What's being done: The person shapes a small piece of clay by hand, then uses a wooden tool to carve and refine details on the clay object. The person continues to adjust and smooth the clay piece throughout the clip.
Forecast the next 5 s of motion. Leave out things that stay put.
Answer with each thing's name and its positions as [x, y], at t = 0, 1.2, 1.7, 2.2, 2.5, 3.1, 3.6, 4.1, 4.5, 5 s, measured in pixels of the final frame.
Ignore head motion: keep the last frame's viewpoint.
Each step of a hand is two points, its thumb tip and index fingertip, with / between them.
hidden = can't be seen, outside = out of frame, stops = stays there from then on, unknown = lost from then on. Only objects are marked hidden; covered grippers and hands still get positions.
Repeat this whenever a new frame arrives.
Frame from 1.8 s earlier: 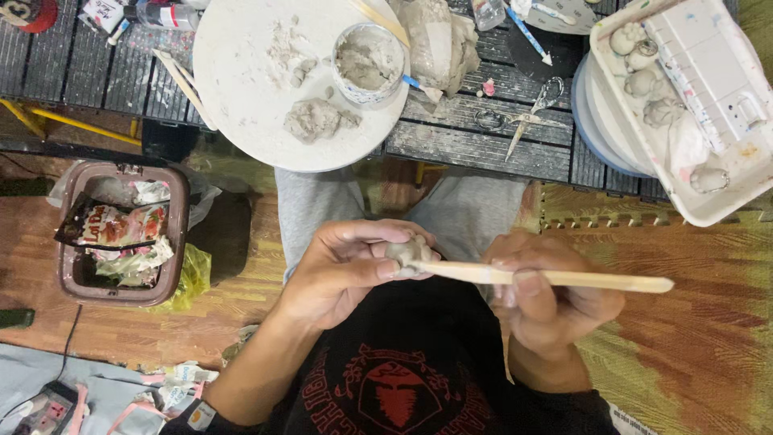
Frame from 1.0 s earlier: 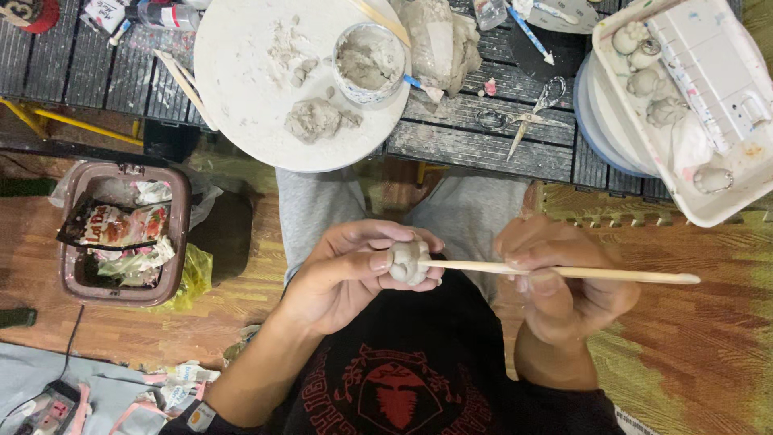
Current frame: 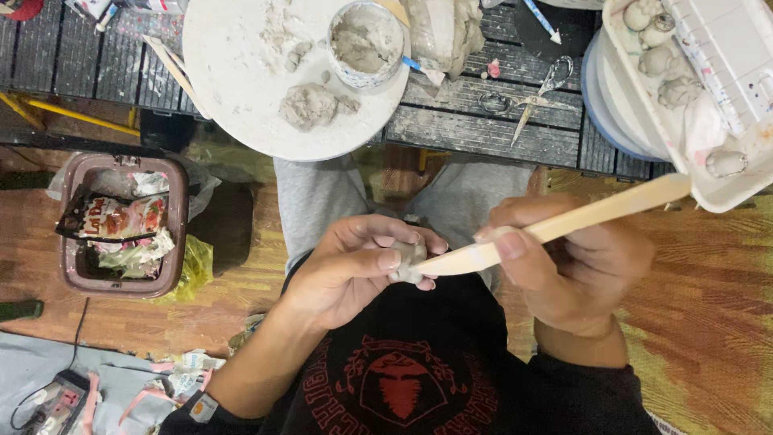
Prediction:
small gray clay figurine: [406, 261] [414, 310] [425, 349] [416, 327] [409, 290] [397, 265] [404, 254] [407, 257] [406, 252] [403, 243]
wooden sculpting knife: [551, 227] [447, 205] [386, 246] [419, 230] [444, 202] [553, 267] [541, 244] [568, 242] [567, 236] [551, 285]
left hand: [393, 255]/[414, 238] [398, 313]/[436, 294] [405, 354]/[442, 323] [400, 335]/[434, 311] [406, 311]/[434, 270] [399, 278]/[417, 242] [388, 257]/[417, 225] [397, 260]/[418, 227] [398, 259]/[417, 223] [394, 252]/[407, 215]
right hand: [512, 227]/[507, 222] [438, 217]/[423, 222] [389, 253]/[374, 259] [415, 236]/[404, 246] [432, 216]/[417, 217] [529, 267]/[510, 261] [524, 239]/[505, 243] [536, 241]/[520, 242] [525, 240]/[513, 231] [512, 275]/[504, 265]

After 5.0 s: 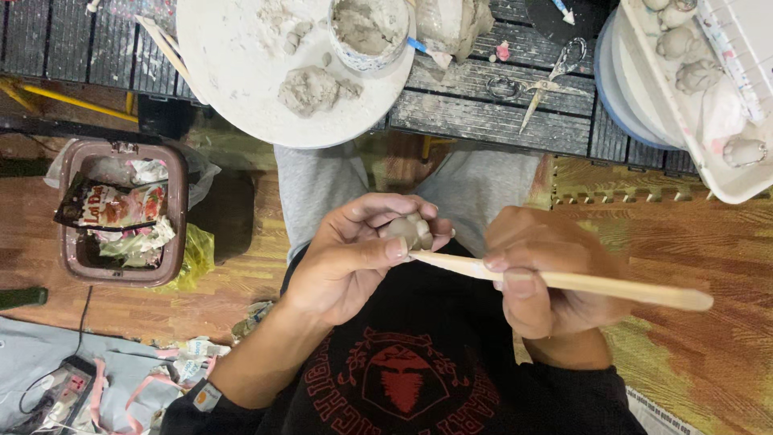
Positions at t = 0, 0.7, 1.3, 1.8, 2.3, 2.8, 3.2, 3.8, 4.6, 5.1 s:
small gray clay figurine: [407, 234] [415, 264] [424, 284] [424, 296] [426, 294] [424, 280] [429, 273] [437, 267] [438, 252] [435, 259]
wooden sculpting knife: [560, 279] [555, 229] [551, 225] [551, 206] [515, 192] [534, 185] [570, 186] [573, 223] [593, 264] [618, 292]
left hand: [398, 243]/[412, 206] [407, 280]/[431, 238] [404, 278]/[444, 257] [402, 285]/[452, 271] [402, 269]/[455, 276] [403, 249]/[456, 265] [409, 235]/[459, 260] [412, 241]/[449, 230] [436, 283]/[441, 213] [435, 297]/[433, 224]
right hand: [520, 268]/[511, 257] [513, 240]/[501, 233] [530, 241]/[495, 242] [547, 229]/[504, 228] [525, 202]/[488, 213] [538, 193]/[503, 201] [568, 199]/[533, 200] [573, 242]/[543, 223] [593, 272]/[570, 258] [600, 311]/[575, 280]

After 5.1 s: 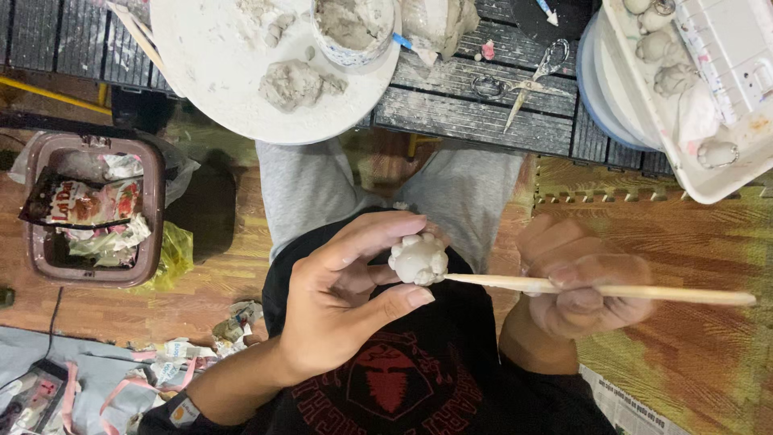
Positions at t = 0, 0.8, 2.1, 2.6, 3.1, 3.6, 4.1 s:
small gray clay figurine: [419, 259] [415, 267] [411, 270] [409, 271] [408, 274] [403, 251] [406, 266]
wooden sculpting knife: [599, 290] [592, 358] [608, 316] [604, 336] [607, 300] [554, 311] [560, 305]
left hand: [419, 297]/[417, 223] [417, 303]/[418, 228] [412, 305]/[414, 234] [414, 309]/[415, 243] [413, 308]/[415, 252] [396, 285]/[404, 217] [394, 297]/[407, 224]
right hand: [581, 309]/[558, 279] [542, 341]/[551, 326] [564, 322]/[557, 298] [557, 335]/[547, 307] [565, 307]/[553, 283] [529, 315]/[526, 295] [533, 322]/[528, 293]

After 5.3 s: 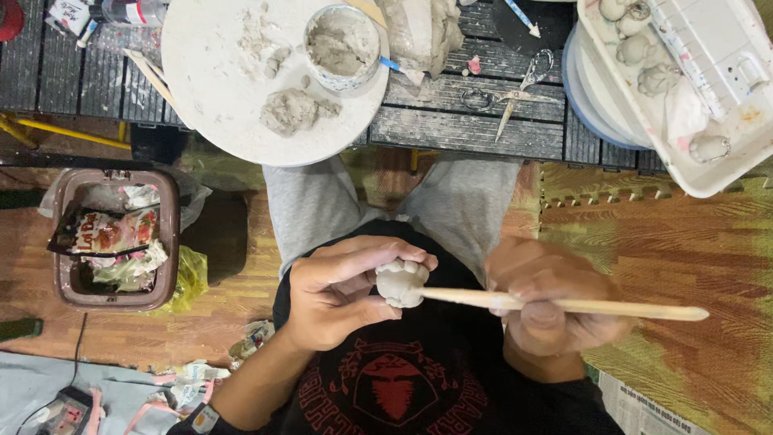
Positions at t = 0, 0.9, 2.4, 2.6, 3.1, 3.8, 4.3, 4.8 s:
small gray clay figurine: [401, 282] [403, 267] [406, 278] [406, 278] [404, 277] [401, 256] [400, 259] [401, 263]
wooden sculpting knife: [562, 304] [547, 319] [560, 338] [558, 341] [577, 349] [560, 337] [546, 353] [550, 348]
left hand: [394, 315]/[395, 249] [390, 280]/[408, 243] [397, 304]/[410, 263] [397, 306]/[409, 267] [396, 306]/[407, 259] [407, 288]/[406, 246] [412, 289]/[405, 245] [415, 289]/[406, 254]
right hand: [534, 313]/[526, 291] [517, 323]/[513, 303] [528, 347]/[530, 318] [519, 350]/[523, 322] [523, 329]/[537, 328] [522, 332]/[526, 320] [506, 341]/[505, 317] [515, 332]/[517, 321]

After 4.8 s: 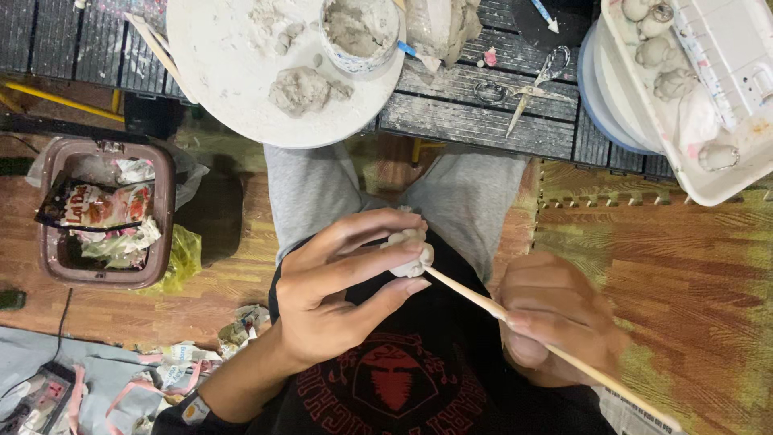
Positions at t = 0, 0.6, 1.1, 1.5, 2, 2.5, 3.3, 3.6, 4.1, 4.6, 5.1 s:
small gray clay figurine: [408, 254] [407, 259] [405, 263] [403, 261] [405, 264] [407, 262] [408, 258] [407, 258] [407, 258] [412, 268] [410, 276]
wooden sculpting knife: [552, 347] [561, 286] [578, 299] [583, 278] [557, 248] [566, 264] [567, 268] [593, 309] [563, 350] [569, 354] [600, 332]
left hand: [420, 281]/[414, 245] [421, 281]/[409, 244] [418, 295]/[411, 246] [412, 298]/[407, 236] [416, 298]/[410, 246] [415, 297]/[411, 236] [404, 286]/[412, 235] [402, 285]/[413, 236] [406, 283]/[415, 237] [402, 294]/[418, 246] [395, 303]/[411, 259]
right hand: [517, 329]/[520, 319] [541, 286]/[531, 273] [558, 296]/[545, 279] [550, 272]/[544, 266] [529, 240]/[521, 240] [534, 252]/[528, 254] [535, 260]/[529, 258] [514, 300]/[524, 283] [486, 342]/[503, 313] [504, 328]/[514, 315] [562, 341]/[550, 318]

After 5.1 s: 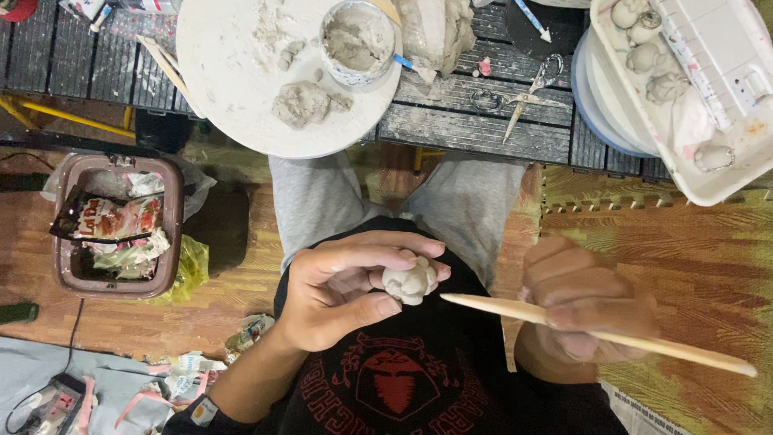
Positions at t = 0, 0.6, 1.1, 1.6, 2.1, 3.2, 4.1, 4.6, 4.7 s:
small gray clay figurine: [409, 279] [404, 269] [400, 270] [403, 264] [401, 261] [406, 241] [402, 256] stops
wooden sculpting knife: [598, 331] [579, 295] [568, 269] [578, 275] [529, 343] [469, 334] [512, 262] [529, 324] [522, 325]
left hand: [395, 306]/[410, 262] [390, 292]/[404, 241] [374, 285]/[402, 243] [371, 267]/[406, 229] [393, 291]/[412, 229] [406, 276]/[411, 207] [416, 282]/[416, 215] [420, 286]/[417, 220] [421, 288]/[419, 222]
right hand: [560, 341]/[548, 319] [532, 302]/[529, 284] [549, 280]/[529, 263] [555, 287]/[539, 268] [501, 340]/[503, 324] [463, 330]/[472, 315] [523, 261]/[503, 263] [517, 332]/[516, 308] [508, 334]/[509, 309]

